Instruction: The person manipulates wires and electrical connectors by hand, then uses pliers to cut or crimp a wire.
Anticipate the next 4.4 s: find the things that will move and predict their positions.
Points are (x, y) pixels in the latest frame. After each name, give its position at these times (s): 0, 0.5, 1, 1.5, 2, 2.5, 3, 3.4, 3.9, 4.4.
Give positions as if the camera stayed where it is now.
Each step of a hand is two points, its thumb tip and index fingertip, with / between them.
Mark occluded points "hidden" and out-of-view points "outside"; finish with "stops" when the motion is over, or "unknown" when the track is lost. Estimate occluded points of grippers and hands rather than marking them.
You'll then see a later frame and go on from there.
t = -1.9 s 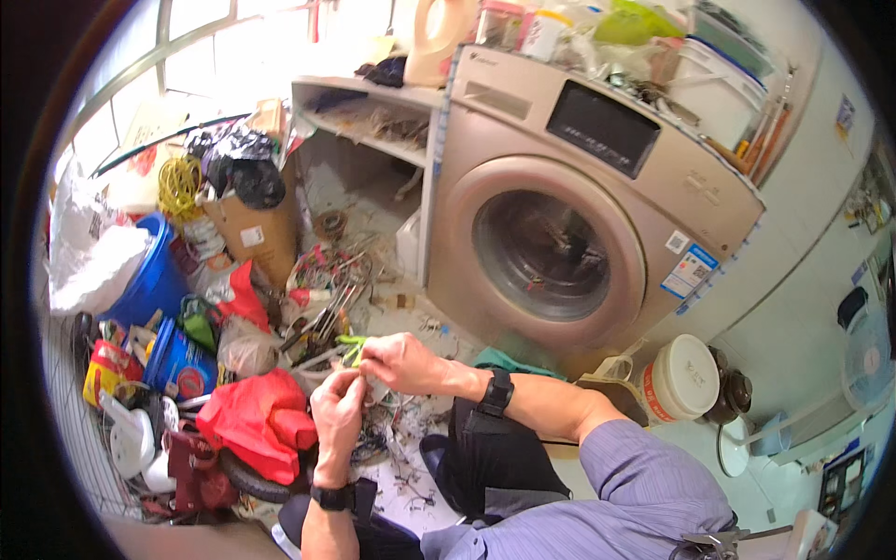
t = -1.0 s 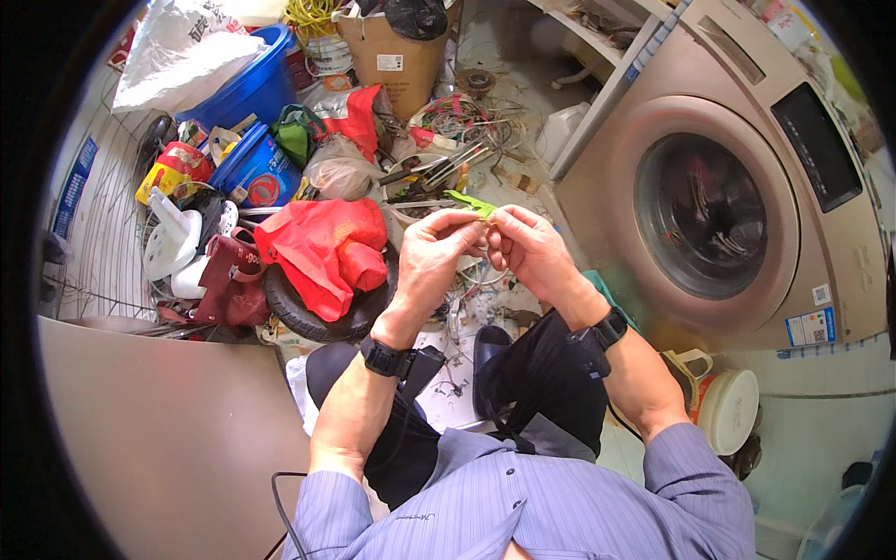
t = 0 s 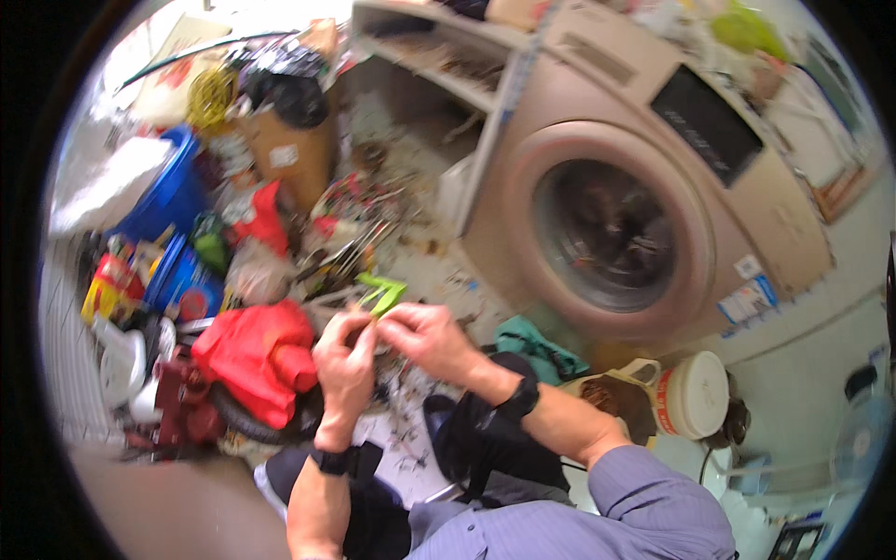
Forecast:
small brass-colored metal piece: (377, 319) (558, 163) hidden hidden hidden hidden hidden hidden hidden hidden
left hand: (369, 324)/(369, 322) (385, 340)/(384, 333) (401, 362)/(397, 356) (386, 348)/(379, 349) (347, 413)/(345, 412) (407, 467)/(405, 474) (387, 447)/(385, 457) (408, 411)/(400, 404) (404, 407)/(397, 404) (380, 344)/(380, 339)
right hand: (383, 325)/(378, 327) (570, 175)/(570, 172) (747, 106)/(749, 106) (620, 157)/(617, 145) (374, 332)/(372, 324) (395, 335)/(393, 328) (400, 316)/(401, 310) (402, 309)/(403, 304) (400, 309)/(400, 304) (391, 344)/(386, 331)

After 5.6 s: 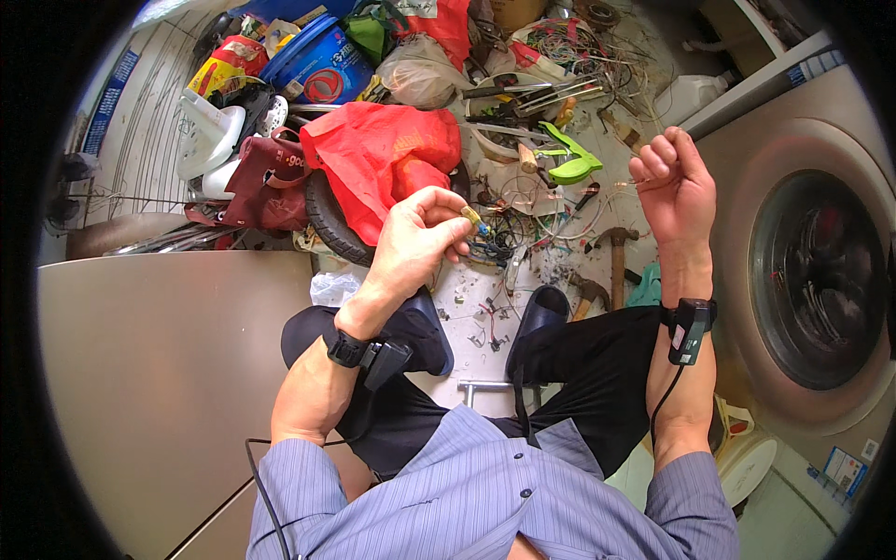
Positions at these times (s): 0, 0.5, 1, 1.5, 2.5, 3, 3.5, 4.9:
small yellow coil bobbin: (470, 216) (484, 220) (484, 218) (490, 223) (516, 226) hidden hidden (474, 209)
left hand: (467, 222)/(468, 209) (479, 227)/(481, 215) (478, 223)/(479, 213) (484, 227)/(488, 219) (513, 225)/(518, 229) (507, 240)/(500, 227) (490, 245)/(495, 179) (482, 220)/(480, 205)
right hand: (682, 134)/(671, 134) (541, 195)/(540, 200) (564, 155)/(554, 149) (557, 186)/(558, 185) (574, 142)/(561, 152) (474, 248)/(488, 206) (477, 245)/(490, 246) (544, 187)/(543, 191)

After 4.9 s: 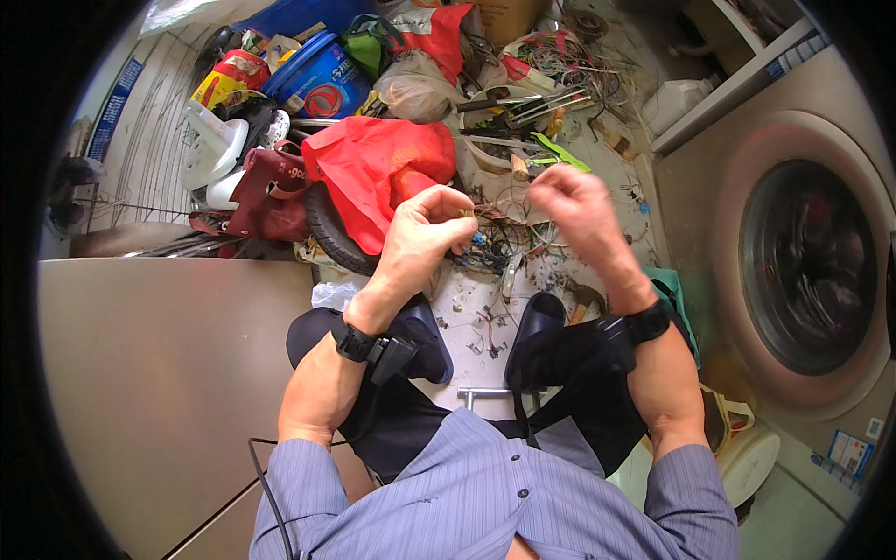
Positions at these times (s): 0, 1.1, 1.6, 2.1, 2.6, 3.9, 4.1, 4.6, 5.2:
small yellow coil bobbin: (469, 213) (487, 212) (464, 209) (480, 213) (491, 214) (483, 214) (468, 207) (460, 194) (478, 211)
left hand: (477, 223)/(475, 209) (489, 220)/(492, 204) (467, 215)/(464, 203) (486, 222)/(483, 208) (487, 223)/(485, 212) (482, 219)/(481, 209) (476, 214)/(473, 205) (458, 204)/(460, 184) (483, 219)/(487, 202)
right hand: (534, 191)/(534, 195) (519, 176)/(513, 189) (561, 166)/(554, 175) (589, 140)/(581, 139) (503, 228)/(501, 230) (495, 221)/(498, 232) (539, 178)/(535, 186) (613, 172)/(613, 150) (519, 210)/(519, 203)

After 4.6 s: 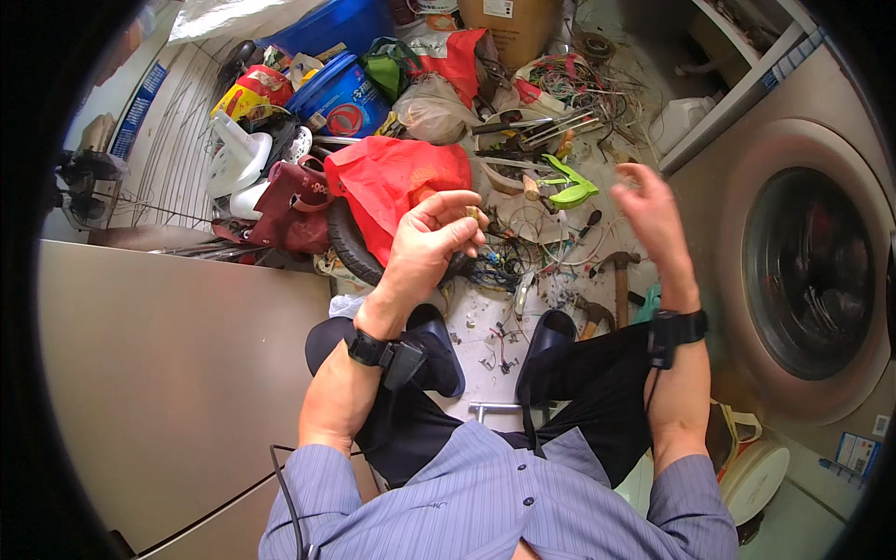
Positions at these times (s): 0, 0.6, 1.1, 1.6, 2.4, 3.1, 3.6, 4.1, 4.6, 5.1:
small yellow coil bobbin: (473, 211) (489, 227) (514, 222) (546, 236) (543, 252) (585, 281) (551, 233) (514, 241) stops
thin copper wire strand: hidden (511, 221) (600, 202) (769, 417) (670, 453) hidden hidden hidden hidden hidden
left hand: (471, 221)/(473, 202) (495, 235)/(498, 219) (517, 229)/(519, 220) (544, 243)/(547, 234) (538, 254)/(542, 245) (577, 268)/(591, 268) (536, 232)/(549, 227) (500, 238)/(513, 235) (500, 242)/(507, 239) (506, 233)/(515, 230)
right hand: (616, 190)/(616, 170) (528, 227)/(528, 221) (616, 195)/(606, 208) (798, 413)/(788, 414) (666, 467)/(664, 460) (667, 347)/(675, 326) (562, 244)/(568, 227) (516, 253)/(522, 239) (502, 264)/(518, 254) (517, 251)/(517, 233)

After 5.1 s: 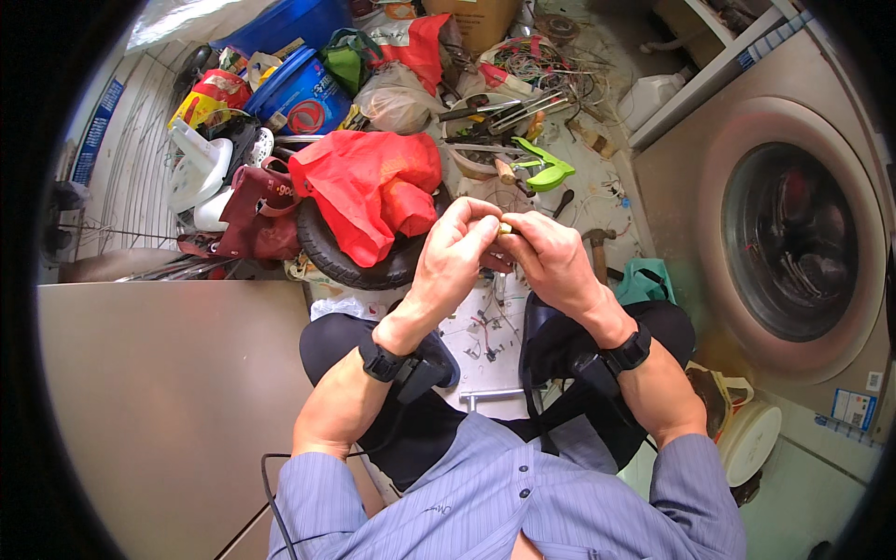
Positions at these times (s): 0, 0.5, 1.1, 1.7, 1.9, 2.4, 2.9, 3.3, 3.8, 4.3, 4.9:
small yellow coil bobbin: (504, 227) (510, 230) (518, 226) (515, 209) (505, 218) (501, 204) (511, 193) (505, 189) (500, 181) (485, 194) (500, 186)
red-handled pliers: (590, 370) (590, 370) (590, 370) (590, 370) (590, 370) (590, 370) (590, 370) hidden hidden hidden (589, 149)
left hand: (493, 220)/(500, 216) (499, 225)/(500, 233) (511, 232)/(514, 227) (506, 214)/(512, 209) (495, 220)/(505, 215) (491, 206)/(500, 205) (502, 196)/(505, 194) (501, 194)/(504, 192) (488, 187)/(491, 185) (481, 196)/(486, 196) (482, 181)/(488, 184)
right hand: (505, 237)/(504, 219) (514, 244)/(517, 252) (522, 240)/(529, 243) (627, 260)/(628, 262) (597, 342)/(600, 343) (560, 442)/(562, 449) (583, 408)/(594, 399) (584, 392)/(604, 390) (594, 404)/(610, 405) (595, 381)/(596, 387) (592, 177)/(590, 173)

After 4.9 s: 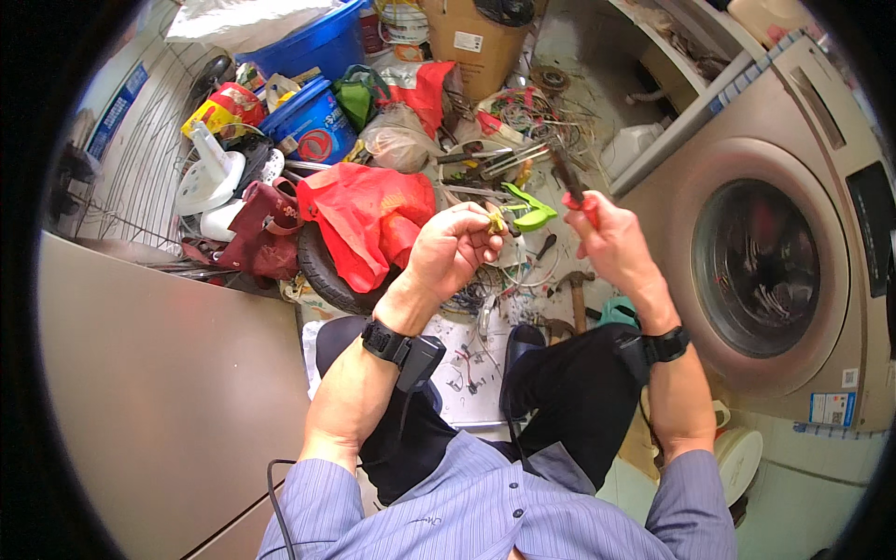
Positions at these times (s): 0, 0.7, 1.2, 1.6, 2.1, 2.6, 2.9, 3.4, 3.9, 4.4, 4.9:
small yellow coil bobbin: (496, 221) (474, 215) (473, 225) (471, 222) (475, 218) (475, 214) (480, 215) (503, 226) (507, 226) (506, 230) (495, 228)
red-handled pliers: (574, 193) (515, 217) (509, 228) (508, 233) (511, 232) (511, 231) (529, 215) (537, 214) (543, 207) (541, 210) (533, 214)
left hand: (481, 216)/(486, 219) (455, 209)/(473, 210) (457, 220)/(471, 220) (456, 218)/(467, 219) (454, 215)/(469, 217) (456, 215)/(471, 216) (464, 212)/(475, 215) (496, 237)/(496, 233) (512, 235)/(508, 214) (508, 235)/(505, 222) (497, 235)/(495, 220)
right hand: (575, 217)/(574, 214) (544, 233)/(529, 187) (530, 239)/(522, 202) (524, 240)/(515, 209) (528, 238)/(523, 219) (526, 237)/(522, 221) (519, 234)/(515, 227) (512, 234)/(513, 228) (520, 223)/(513, 223) (520, 223)/(520, 223) (510, 235)/(512, 229)

